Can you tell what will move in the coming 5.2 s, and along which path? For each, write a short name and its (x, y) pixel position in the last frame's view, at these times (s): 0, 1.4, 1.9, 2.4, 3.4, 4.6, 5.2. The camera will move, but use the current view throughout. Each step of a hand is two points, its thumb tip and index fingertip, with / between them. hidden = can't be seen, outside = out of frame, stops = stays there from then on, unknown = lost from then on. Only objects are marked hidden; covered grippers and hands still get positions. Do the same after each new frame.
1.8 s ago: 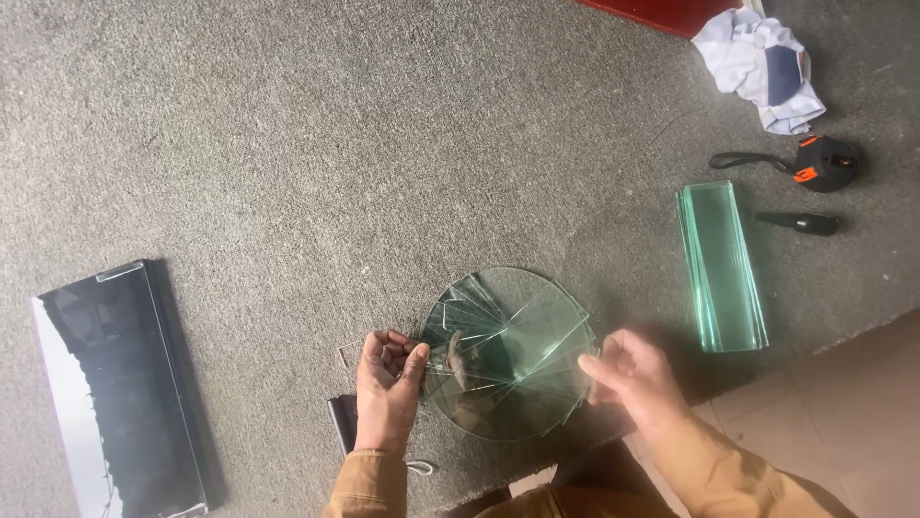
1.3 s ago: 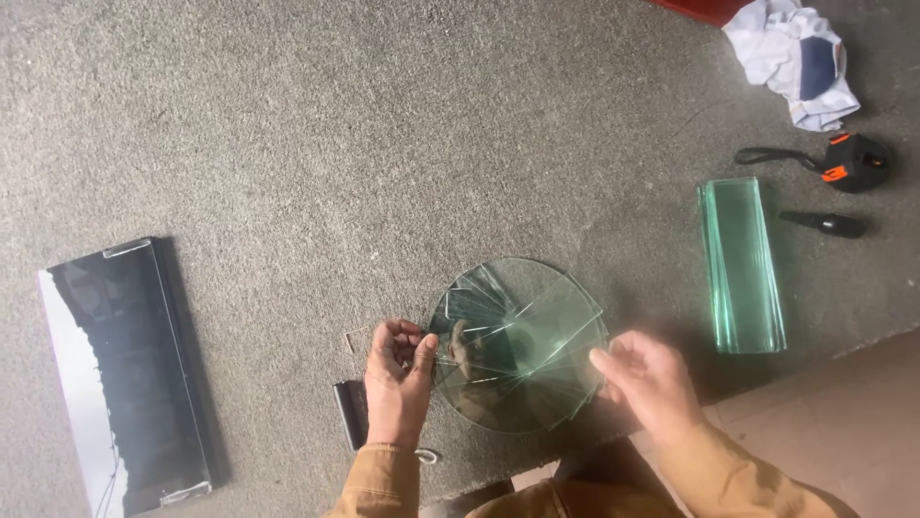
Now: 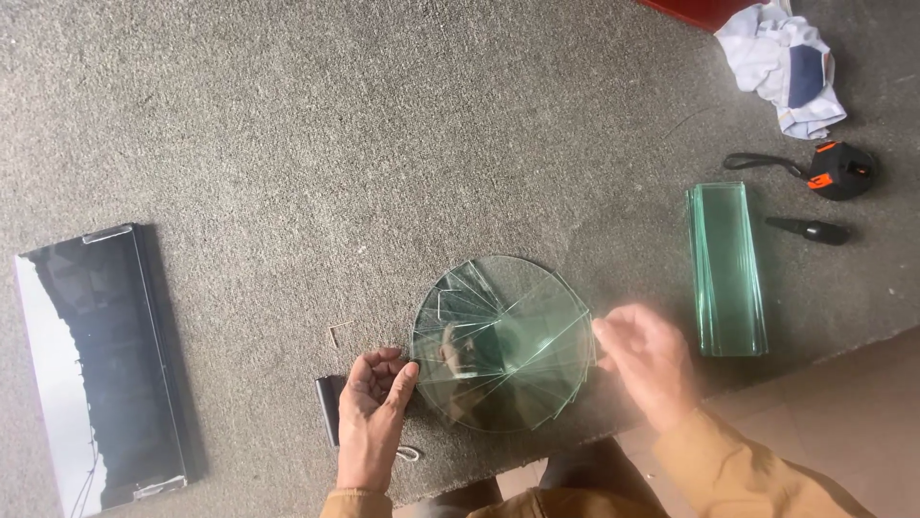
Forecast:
left hand: (413, 368)/(403, 357) (439, 399)/(407, 381) (432, 401)/(419, 389) (433, 406)/(420, 397) (436, 410)/(424, 403) (450, 423)/(429, 396) (441, 412)/(435, 396)
right hand: (598, 326)/(601, 335) (571, 303)/(589, 294) (564, 297)/(575, 296) (566, 296)/(568, 295) (583, 308)/(564, 291) (577, 286)/(572, 305) (574, 289)/(576, 309)

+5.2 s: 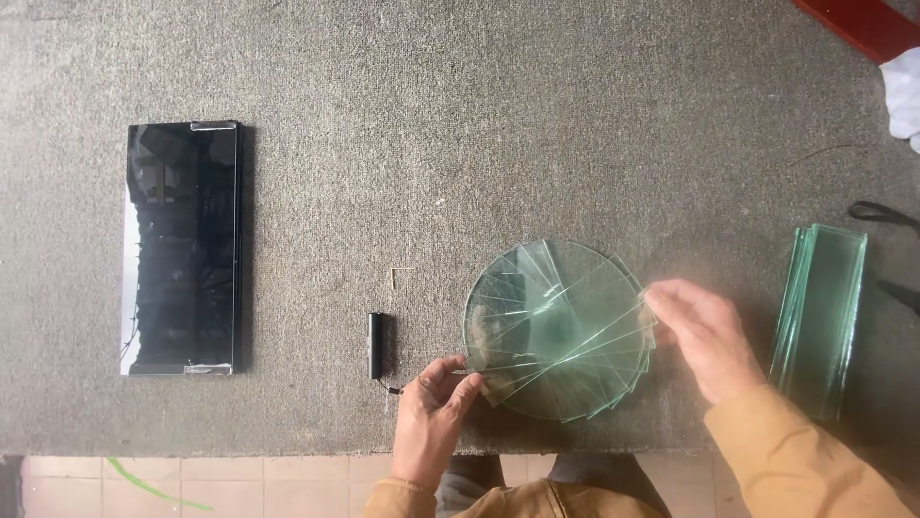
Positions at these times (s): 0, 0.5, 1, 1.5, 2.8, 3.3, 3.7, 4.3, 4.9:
left hand: (479, 378)/(475, 362) (481, 380)/(471, 365) (484, 380)/(475, 362) (486, 382)/(474, 366) (485, 382)/(473, 364) (492, 387)/(485, 366) (482, 380)/(474, 366) (482, 378)/(473, 363) (401, 279)/(387, 274)
right hand: (647, 296)/(642, 317) (646, 296)/(638, 312) (651, 295)/(642, 314) (648, 293)/(644, 320) (647, 296)/(641, 316) (651, 295)/(641, 319) (649, 299)/(642, 317) (648, 296)/(642, 317) (657, 318)/(656, 312)

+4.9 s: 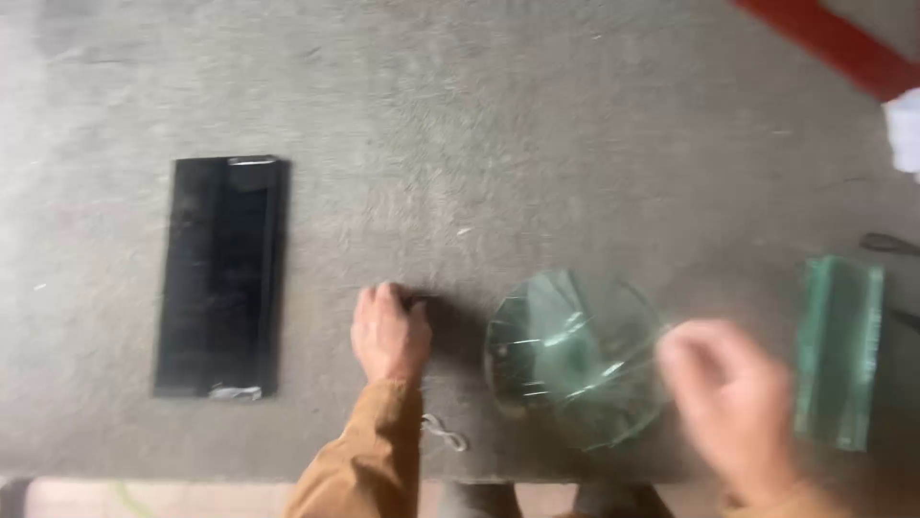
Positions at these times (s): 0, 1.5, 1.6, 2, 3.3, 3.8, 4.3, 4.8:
small L-shaped stick: hidden (669, 441) (677, 441) (691, 447) (672, 349) stops
left hand: (419, 306)/(406, 301) (669, 435)/(647, 400) (668, 436)/(646, 413) (674, 439)/(649, 419) (614, 374)/(581, 314) stops
right hand: (671, 347)/(670, 341) (701, 452)/(676, 424) (705, 457)/(678, 439) (728, 469)/(725, 456) (698, 358)/(686, 354) stops

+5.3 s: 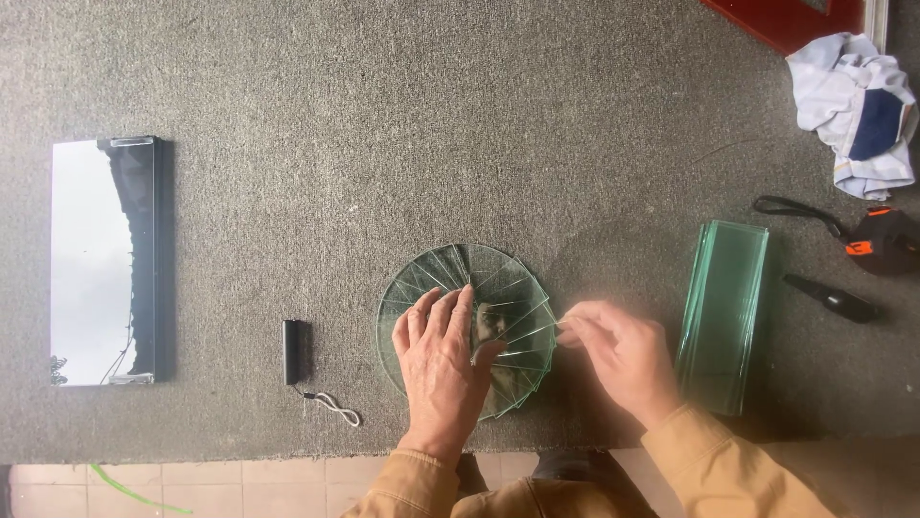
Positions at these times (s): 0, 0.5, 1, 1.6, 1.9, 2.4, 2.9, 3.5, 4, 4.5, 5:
clear rectangular glass strip: (469, 338) (469, 336) (468, 337) (449, 343) (435, 351) (436, 348) stops
small L-shaped stick: (558, 322) (558, 322) (558, 321) (524, 311) (404, 330) (375, 348) (361, 350) stops
left hand: (501, 345)/(466, 289) (503, 344)/(467, 288) (503, 344)/(467, 289) (404, 417)/(398, 411) (393, 410)/(391, 407) (386, 399)/(408, 388) (412, 385)/(412, 383) stops
right hand: (572, 326)/(566, 322) (573, 324)/(567, 321) (572, 325)/(567, 321) (539, 309)/(536, 306) (407, 321)/(407, 323) (384, 335)/(391, 335) (373, 344)/(380, 342) (373, 356)/(384, 356) (375, 356)/(386, 355) (379, 353)/(388, 356) (381, 352)/(390, 354)

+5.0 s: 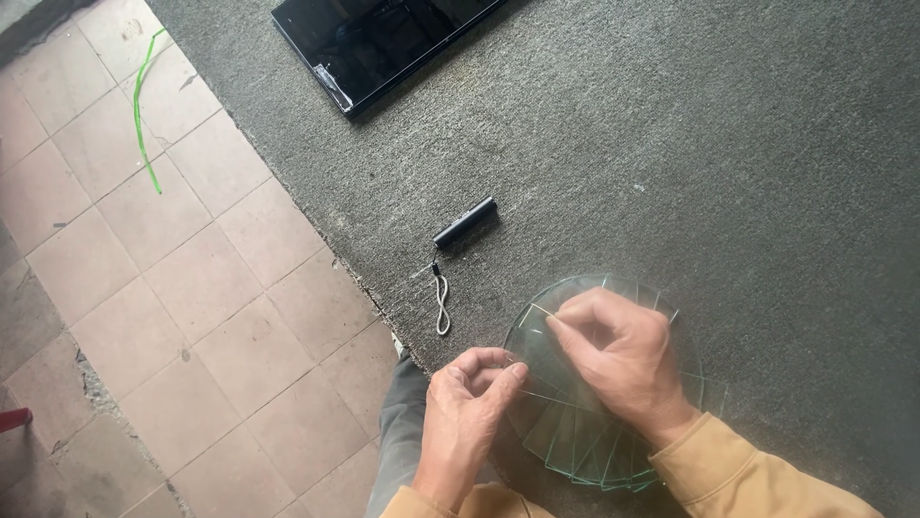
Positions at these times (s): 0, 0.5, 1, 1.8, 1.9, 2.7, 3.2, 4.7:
clear rectangular glass strip: (602, 374) (602, 374) (601, 373) (601, 377) (602, 377) (602, 374) (622, 377) (634, 395)
small L-shaped stick: (535, 305) (534, 307) (534, 306) (534, 307) (535, 307) (535, 303) (707, 289) (687, 473)
left hand: (524, 368)/(516, 364) (524, 367)/(518, 362) (523, 365)/(519, 362) (482, 340)/(514, 320) (480, 341)/(514, 320) (461, 342)/(509, 323) (480, 349)/(471, 314) (678, 433)/(684, 367)
right hand: (551, 320)/(559, 332) (551, 322)/(559, 334) (552, 321)/(557, 334) (552, 322)/(558, 338) (552, 321)/(558, 337) (553, 317)/(560, 333) (734, 310)/(748, 308) (704, 491)/(698, 492)

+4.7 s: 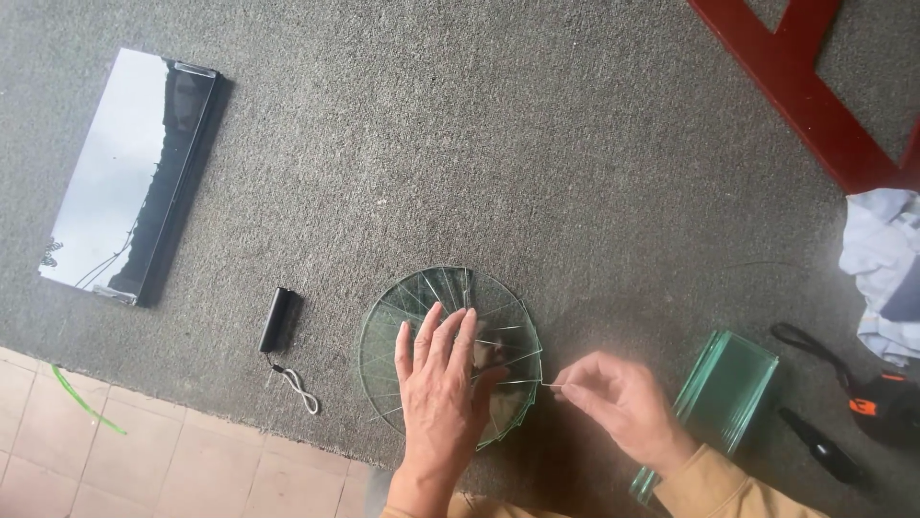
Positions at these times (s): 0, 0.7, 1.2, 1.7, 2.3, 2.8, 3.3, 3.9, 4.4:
small L-shaped stick: (546, 384) (540, 381) (541, 380) (542, 380) (541, 381) (541, 381) (538, 356) (359, 340) (357, 344)
left hand: (506, 365)/(472, 316) (503, 365)/(473, 316) (506, 365)/(474, 315) (505, 364)/(473, 315) (505, 365)/(473, 315) (512, 371)/(470, 313) (355, 407)/(356, 399) (370, 398)/(377, 389) (380, 398)/(382, 389)
right hand: (562, 390)/(563, 393) (564, 385)/(565, 385) (564, 383)/(566, 386) (564, 383)/(567, 387) (564, 384)/(569, 389) (565, 384)/(568, 390) (559, 366)/(558, 365) (375, 335)/(385, 338) (372, 343)/(385, 343)

